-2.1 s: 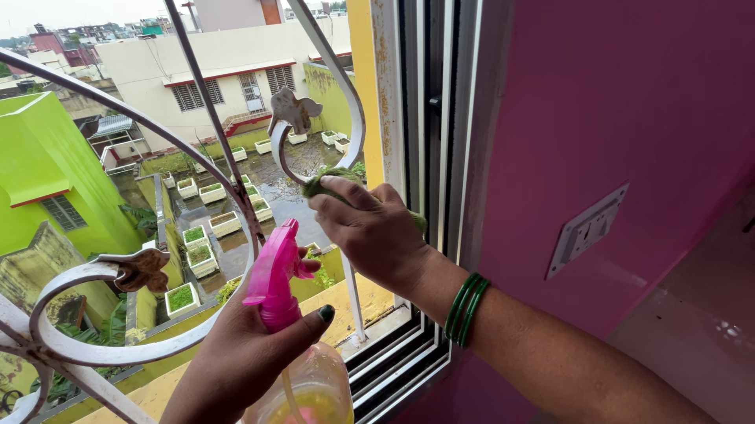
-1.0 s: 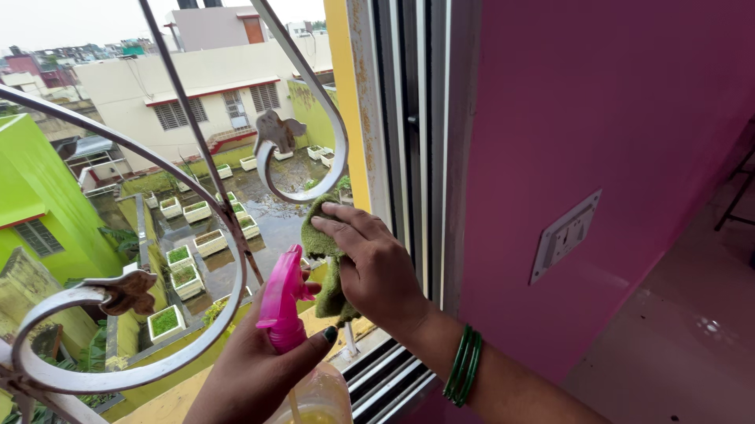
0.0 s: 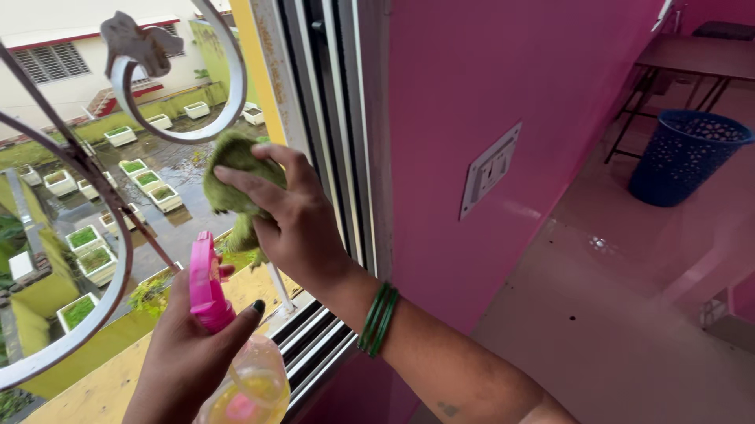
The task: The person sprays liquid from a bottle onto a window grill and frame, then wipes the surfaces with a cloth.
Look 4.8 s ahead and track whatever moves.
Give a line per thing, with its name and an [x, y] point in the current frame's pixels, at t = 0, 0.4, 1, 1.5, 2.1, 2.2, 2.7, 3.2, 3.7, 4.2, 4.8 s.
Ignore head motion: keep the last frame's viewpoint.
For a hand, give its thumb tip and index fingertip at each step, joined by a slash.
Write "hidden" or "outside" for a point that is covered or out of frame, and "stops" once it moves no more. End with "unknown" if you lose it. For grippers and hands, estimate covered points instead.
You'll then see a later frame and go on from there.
green cleaning cloth: [239, 188] [234, 221] [234, 217] [215, 191] [213, 199] [225, 213] [222, 193] [223, 200] [247, 252] [246, 246] [245, 255]
left hand: [253, 312]/[218, 258] [259, 311]/[232, 271] [263, 311]/[235, 277] [256, 310]/[230, 279] [255, 313]/[226, 278] [254, 313]/[224, 272] [253, 313]/[224, 278] [251, 315]/[222, 278] [255, 317]/[216, 278] [256, 333]/[200, 277] [252, 338]/[204, 287]
right hand: [256, 215]/[222, 177] [248, 244]/[215, 210] [246, 241]/[216, 204] [229, 215]/[191, 172] [201, 208]/[194, 176] [218, 226]/[210, 195] [212, 190]/[225, 146] [214, 187]/[224, 148] [233, 233]/[241, 199] [235, 234]/[243, 199] [238, 244]/[250, 213]

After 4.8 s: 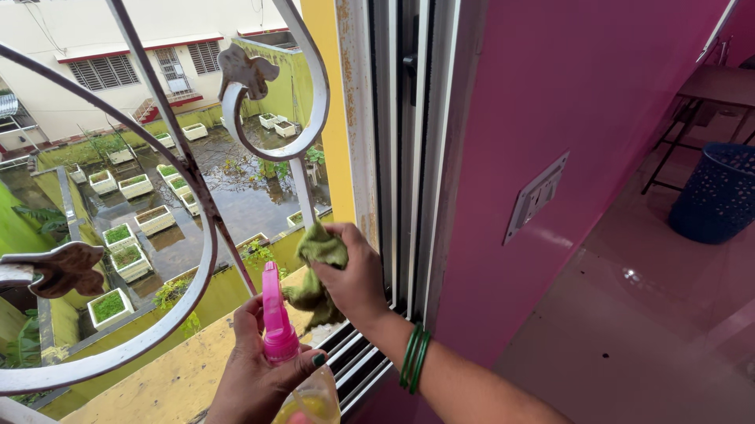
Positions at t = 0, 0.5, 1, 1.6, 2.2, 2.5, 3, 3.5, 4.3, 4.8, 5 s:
clear spray bottle with pink trigger head: [290, 359] [293, 363] [291, 363] [290, 365] [291, 363] [290, 364] [293, 365] [291, 364] [298, 354] stops
green cleaning cloth: [316, 269] [313, 240] [329, 297] [326, 303] [344, 327] [345, 328] [351, 333] [348, 335] [348, 342] [348, 338] [339, 320]
left hand: [320, 348]/[273, 296] [318, 354]/[278, 296] [318, 359]/[278, 293] [315, 355]/[278, 297] [317, 352]/[282, 296] [317, 354]/[280, 297] [320, 354]/[282, 299] [318, 352]/[283, 298] [324, 340]/[294, 298] [325, 334]/[297, 302] [323, 336]/[300, 302]
right hand: [311, 258]/[323, 229] [317, 235]/[325, 194] [320, 277]/[325, 243] [319, 284]/[325, 251] [334, 303]/[336, 286] [343, 291]/[335, 277] [347, 300]/[342, 298] [344, 302]/[335, 295] [341, 306]/[335, 300] [342, 309]/[335, 304] [340, 294]/[334, 293]

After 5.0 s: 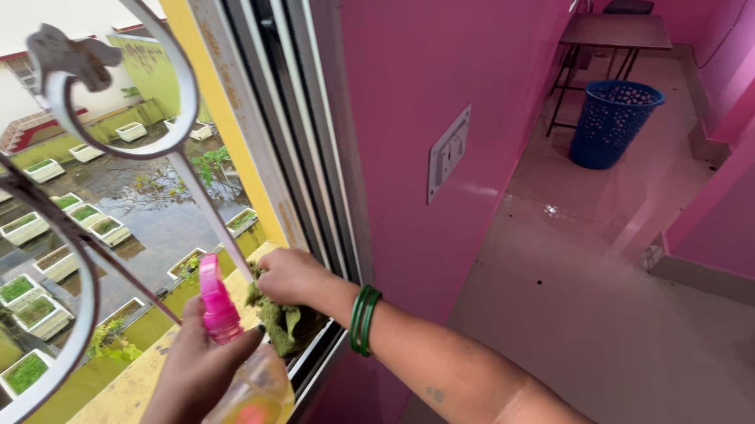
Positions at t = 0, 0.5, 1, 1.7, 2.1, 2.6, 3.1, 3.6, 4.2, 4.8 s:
clear spray bottle with pink trigger head: [234, 350] [230, 354] [226, 383] [169, 421] [180, 409] [177, 412] [179, 412] [183, 409] [177, 417] [174, 413]
green cleaning cloth: [275, 310] [273, 304] [258, 288] [252, 333] [260, 371] [259, 374] [259, 372] [253, 373] [240, 367] [241, 359]
left hand: [256, 328]/[225, 301] [252, 334]/[216, 306] [251, 366]/[197, 315] [194, 395]/[138, 351] [202, 384]/[160, 342] [191, 385]/[137, 361] [198, 382]/[144, 363] [197, 381]/[140, 364] [189, 385]/[134, 361] [187, 382]/[150, 359]
right hand: [271, 283]/[265, 284] [264, 272]/[260, 255] [259, 309]/[247, 296] [231, 314]/[213, 308] [240, 336]/[237, 328] [231, 347]/[234, 330] [237, 341]/[236, 330] [234, 343]/[230, 336] [225, 332]/[218, 328] [227, 329]/[218, 326]

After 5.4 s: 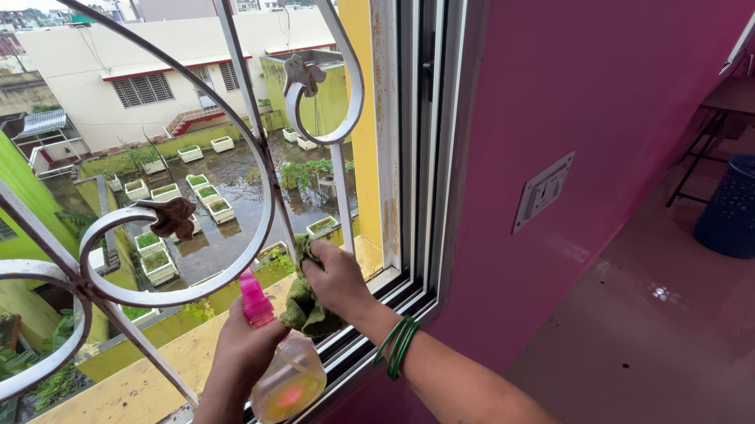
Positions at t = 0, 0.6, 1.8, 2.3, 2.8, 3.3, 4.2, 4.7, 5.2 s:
clear spray bottle with pink trigger head: [272, 345] [269, 347] [266, 352] [265, 355] [274, 359] [273, 357] [269, 367] stops
green cleaning cloth: [303, 294] [300, 247] [280, 194] [277, 209] [266, 191] [294, 238] [284, 234] [315, 239] [324, 225]
left hand: [283, 323]/[267, 305] [282, 324]/[264, 304] [290, 343]/[268, 287] [288, 341]/[256, 284] [295, 348]/[254, 292] [290, 348]/[253, 293] [291, 351]/[255, 298] [294, 359]/[265, 300] [295, 357]/[265, 301]
right hand: [304, 258]/[307, 249] [306, 233]/[302, 194] [291, 185]/[274, 150] [289, 201]/[268, 163] [274, 182]/[262, 152] [298, 222]/[285, 205] [280, 262]/[264, 238] [292, 264]/[283, 253] [292, 257]/[286, 251]

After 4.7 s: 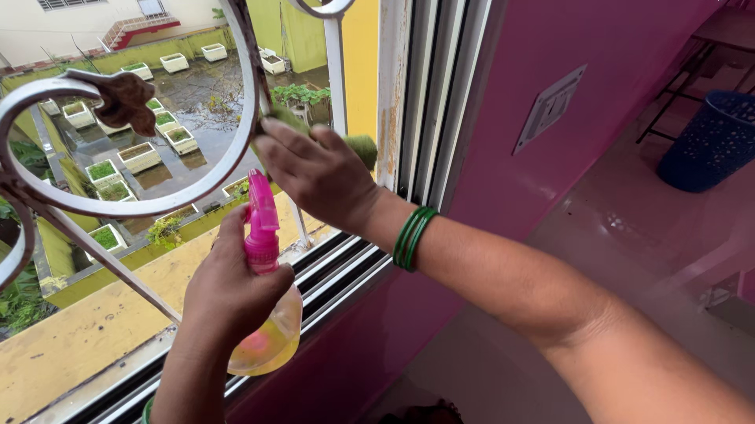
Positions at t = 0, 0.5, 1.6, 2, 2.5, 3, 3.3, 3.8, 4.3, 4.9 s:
clear spray bottle with pink trigger head: [263, 277] [263, 276] [262, 275] [265, 273] [267, 272] [270, 262] [276, 271] [326, 238] [341, 193] [334, 189]
green cleaning cloth: [304, 137] [316, 121] [327, 216] [331, 220] [341, 217] [342, 205] [347, 204] [360, 206] [373, 163] [390, 110]
left hand: [285, 269]/[248, 208] [286, 267]/[247, 209] [283, 265]/[244, 207] [294, 260]/[249, 205] [287, 260]/[253, 203] [283, 258]/[253, 192] [295, 268]/[270, 196] [350, 236]/[338, 173] [378, 181]/[365, 135] [371, 172]/[359, 135]
right hand: [278, 165]/[267, 151] [278, 157]/[271, 150] [293, 244]/[299, 234] [301, 256]/[306, 253] [316, 252]/[317, 249] [346, 221]/[335, 219] [362, 217]/[342, 204] [362, 214]/[350, 188] [367, 208]/[365, 184] [372, 129]/[364, 114]

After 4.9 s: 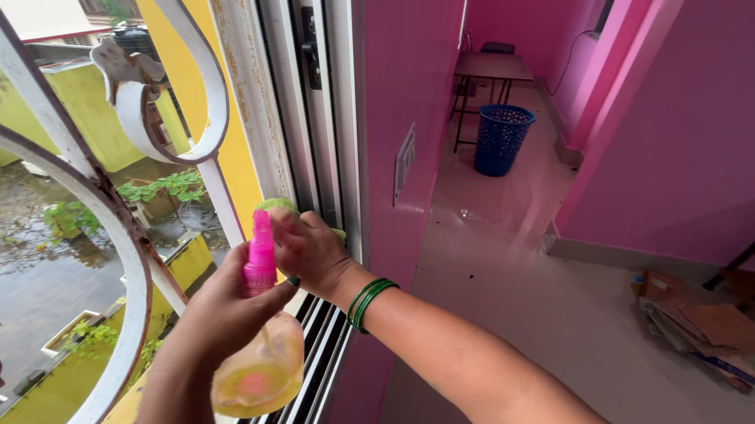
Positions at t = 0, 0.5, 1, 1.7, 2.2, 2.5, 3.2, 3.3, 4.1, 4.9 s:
clear spray bottle with pink trigger head: [260, 316] [270, 303] [272, 299] [261, 295] [253, 318] [263, 328] [293, 340] [296, 340] [326, 332] [353, 291]
green cleaning cloth: [283, 214] [296, 235] [312, 245] [302, 239] [294, 242] [289, 244] [249, 243] [254, 240] [289, 240] [288, 226]
left hand: [294, 284]/[261, 249] [292, 268]/[279, 246] [293, 270]/[279, 247] [285, 262]/[276, 228] [284, 291]/[277, 238] [290, 320]/[273, 255] [312, 328]/[257, 263] [315, 332]/[270, 262] [300, 270]/[290, 241] [288, 246]/[271, 233]
right hand: [272, 237]/[259, 227] [288, 281]/[277, 266] [295, 289]/[285, 269] [268, 254]/[267, 253] [277, 257]/[276, 236] [297, 246]/[287, 237] [270, 342]/[246, 257] [260, 329]/[256, 254] [312, 281]/[300, 258] [329, 268]/[327, 231]

